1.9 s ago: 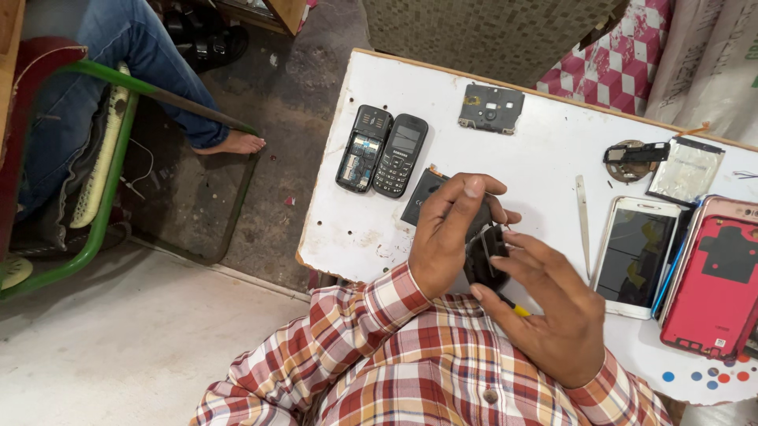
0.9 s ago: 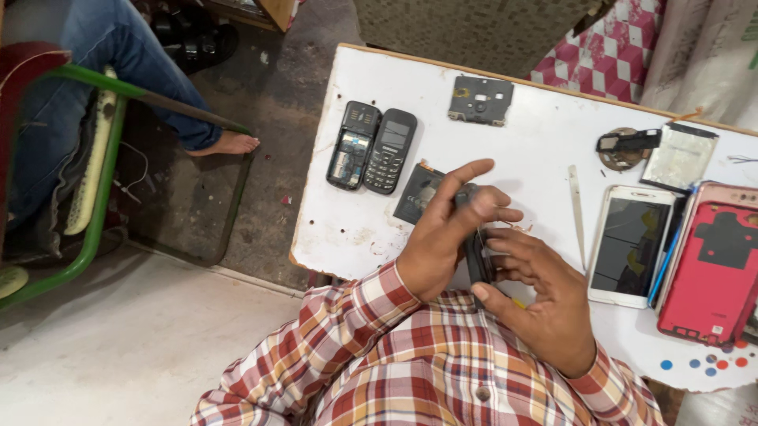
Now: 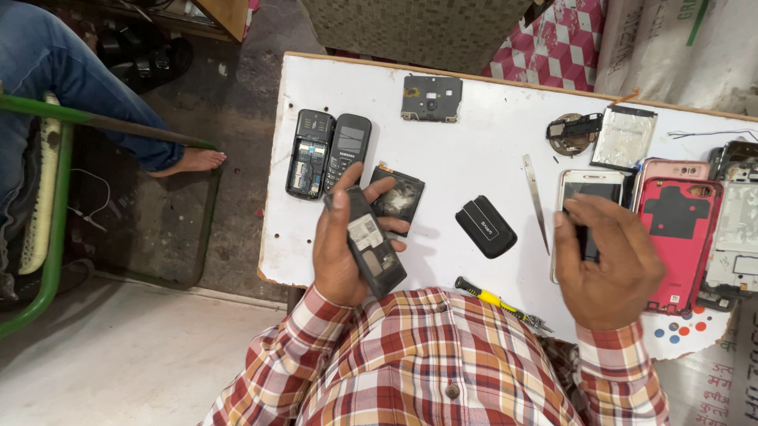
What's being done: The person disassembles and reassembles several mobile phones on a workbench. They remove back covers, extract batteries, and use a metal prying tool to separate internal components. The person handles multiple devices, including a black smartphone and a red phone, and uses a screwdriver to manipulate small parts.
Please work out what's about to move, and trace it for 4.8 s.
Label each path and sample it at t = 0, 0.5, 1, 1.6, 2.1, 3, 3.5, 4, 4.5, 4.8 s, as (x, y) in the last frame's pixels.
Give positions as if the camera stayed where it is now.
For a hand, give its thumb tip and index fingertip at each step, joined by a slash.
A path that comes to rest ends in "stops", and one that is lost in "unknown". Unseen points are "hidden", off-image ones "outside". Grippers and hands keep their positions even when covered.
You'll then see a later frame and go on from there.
black keypad phone body: (367, 243) (344, 254) (382, 265) (427, 280) (433, 272) (429, 277) (431, 279) (428, 274) (427, 284) (446, 286)
flat metal prying tool: (535, 204) (535, 193) (542, 236) (578, 313) (538, 337) (548, 236) (524, 291) (497, 353) (546, 295) (593, 272)
left hand: (337, 194)/(357, 166) (303, 211)/(345, 178) (361, 212)/(412, 209) (446, 272)/(466, 239) (458, 279)/(469, 235) (411, 227)/(465, 226) (412, 236)/(468, 231) (405, 239)/(464, 223) (407, 248)/(455, 233) (419, 295)/(468, 264)
right hand: (561, 213)/(571, 210) (541, 211)/(554, 217) (548, 248)/(568, 201) (533, 287)/(547, 267) (504, 295)/(513, 287) (509, 237)/(516, 225) (501, 266)/(511, 248) (469, 286)/(474, 281) (511, 282)/(520, 270) (555, 267)/(557, 261)

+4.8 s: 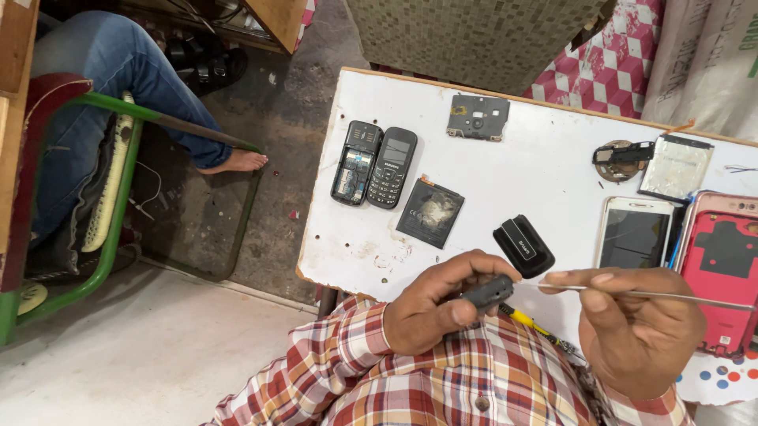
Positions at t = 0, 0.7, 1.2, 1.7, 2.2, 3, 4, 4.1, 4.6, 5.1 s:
black keypad phone body: (483, 298) (497, 305) (482, 307) (488, 312) (489, 314) (483, 313) (462, 252) (465, 251) (440, 240) (376, 260)
flat metal prying tool: (640, 295) (635, 304) (645, 317) (647, 318) (640, 335) (602, 279) (692, 249) (697, 254) (700, 265) (540, 265)
left hand: (458, 303)/(505, 279) (480, 308)/(526, 293) (469, 274)/(525, 284) (474, 289)/(528, 290) (476, 292)/(525, 299) (479, 265)/(528, 282) (480, 214)/(487, 197) (480, 214)/(489, 199) (440, 198)/(449, 181) (354, 211)/(382, 195)
right hand: (595, 288)/(598, 283) (578, 309)/(577, 289) (584, 306)/(596, 293) (601, 308)/(611, 297) (581, 313)/(592, 300) (563, 302)/(562, 293) (684, 249)/(682, 246) (688, 254)/(687, 253) (680, 266)/(709, 237) (552, 296)/(546, 263)

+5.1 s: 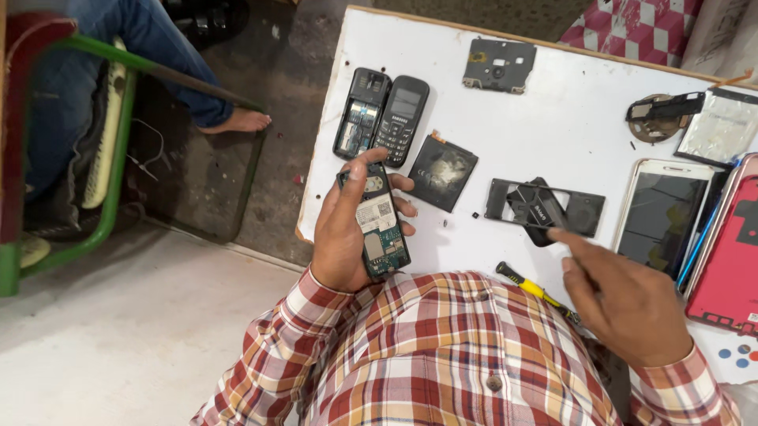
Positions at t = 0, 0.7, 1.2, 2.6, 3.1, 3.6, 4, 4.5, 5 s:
black keypad phone body: (377, 221) (393, 237) (414, 242) (432, 233) (519, 226) (520, 218) (490, 248) (486, 247) (495, 251)
black inner phone frame: (545, 207) (545, 207) (545, 207) (545, 207) (567, 217) (566, 230) (533, 246) (526, 249) (537, 251)
flat metal prying tool: (554, 232) (549, 250) (545, 263) stops
tiny black phone component: (475, 215) (506, 235) (531, 250) hidden hidden hidden (590, 237) hidden hidden
left hand: (354, 168)/(385, 153) (351, 183)/(414, 171) (426, 211)/(447, 182) (457, 204)/(462, 178) (527, 260)/(547, 193) (572, 229)/(590, 193) (520, 229)/(550, 216) (519, 230)/(545, 217) (528, 238)/(551, 226)
right hand: (566, 265)/(561, 230) (477, 223)/(473, 212) (532, 259)/(541, 248) (590, 238)/(605, 231) (593, 255)/(607, 240) (701, 234)/(708, 220) (595, 255)/(611, 231) (575, 254)/(590, 214) (595, 248)/(607, 230)

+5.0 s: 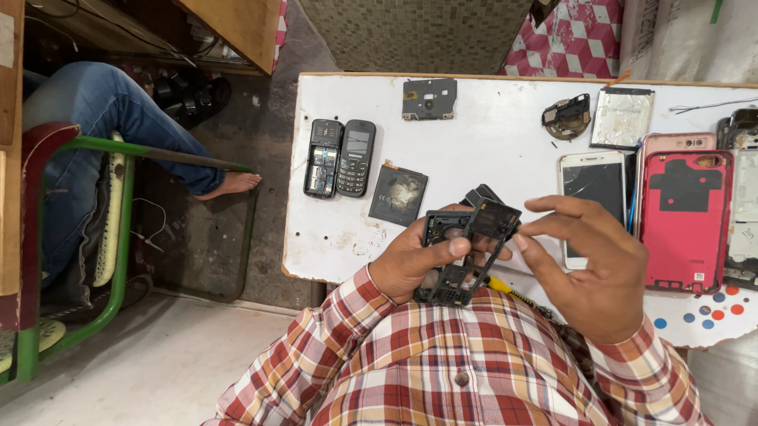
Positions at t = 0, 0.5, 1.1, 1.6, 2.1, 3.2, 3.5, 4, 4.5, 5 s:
black keypad phone body: (444, 257) (450, 257) (452, 258) (464, 260) (451, 260) (445, 255) (442, 254) (450, 256) (452, 259) (446, 254)
black inner phone frame: (477, 251) (482, 253) (487, 253) (494, 261) (483, 255) (479, 248) (473, 243) (482, 250) (486, 254) (477, 249)
left hand: (464, 241)/(491, 229) (470, 245)/(488, 228) (480, 248)/(495, 229) (491, 262)/(505, 239) (473, 236)/(500, 233) (464, 232)/(491, 223) (461, 229)/(488, 223) (477, 248)/(486, 227) (480, 251)/(495, 232) (474, 244)/(490, 227)
right hand: (523, 241)/(528, 224) (511, 237)/(515, 226) (515, 233)/(517, 219) (532, 243)/(539, 212) (538, 232)/(527, 215) (521, 231)/(526, 199) (516, 230)/(525, 213) (508, 230)/(514, 223) (520, 225)/(523, 217) (597, 252)/(587, 251)

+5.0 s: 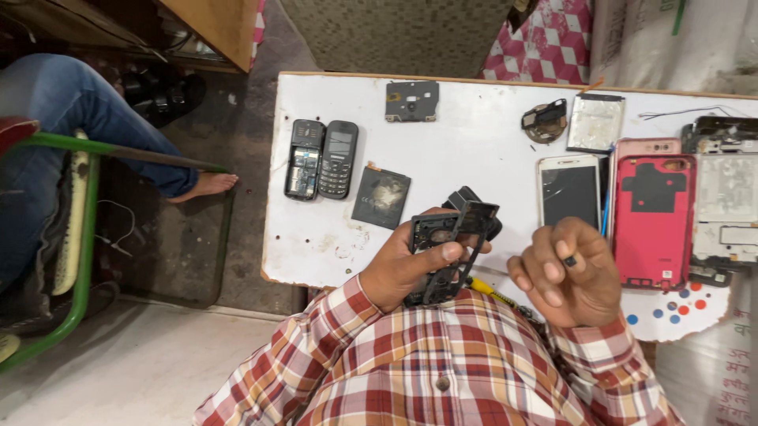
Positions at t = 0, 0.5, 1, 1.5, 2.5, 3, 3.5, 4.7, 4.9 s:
black keypad phone body: (431, 257) (431, 258) (430, 259) (434, 260) (429, 255) (433, 258) (434, 257) (392, 257) (401, 263)
black inner phone frame: (462, 251) (463, 251) (463, 252) (467, 253) (460, 244) (466, 250) (471, 247) (415, 195) (415, 195)
tiny black phone component: (570, 262) (567, 257) (497, 229) hidden hidden hidden hidden hidden (504, 234)
left hand: (459, 247)/(474, 229) (458, 249)/(473, 231) (457, 250)/(473, 230) (462, 253)/(475, 235) (446, 228)/(470, 228) (457, 249)/(471, 228) (464, 259)/(473, 229) (340, 196)/(419, 197) (353, 200)/(434, 207)
right hand: (579, 254)/(569, 253) (572, 252)/(561, 255) (505, 232)/(511, 226) (497, 227)/(500, 217) (509, 218)/(491, 198) (494, 231)/(498, 215) (529, 227)/(528, 220) (522, 238)/(521, 230) (510, 241)/(512, 232)

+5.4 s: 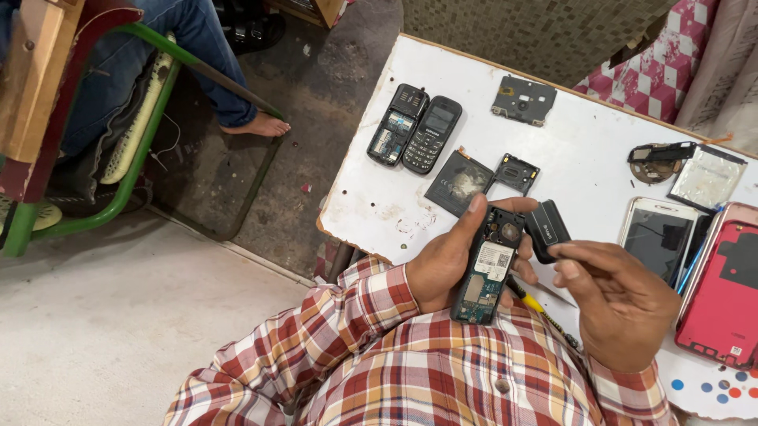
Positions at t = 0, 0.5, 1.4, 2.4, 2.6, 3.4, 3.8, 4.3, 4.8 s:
black keypad phone body: (488, 266) (495, 274) (499, 269) (521, 251) (524, 249) (531, 228) (532, 227) (510, 259) (522, 266)
left hand: (474, 193)/(534, 204) (494, 210)/(548, 220) (495, 202)/(543, 242) (519, 226)/(549, 203) (522, 226)/(546, 195) (527, 227)/(544, 179) (527, 228)/(545, 181) (502, 201)/(550, 202) (525, 220)/(564, 208)
right hand: (565, 265)/(570, 251) (517, 252)/(525, 237) (540, 248)/(549, 230) (531, 251)/(543, 243) (533, 252)/(544, 242) (539, 245)/(536, 244) (538, 243)/(533, 241) (556, 240)/(578, 216) (538, 251)/(564, 200)

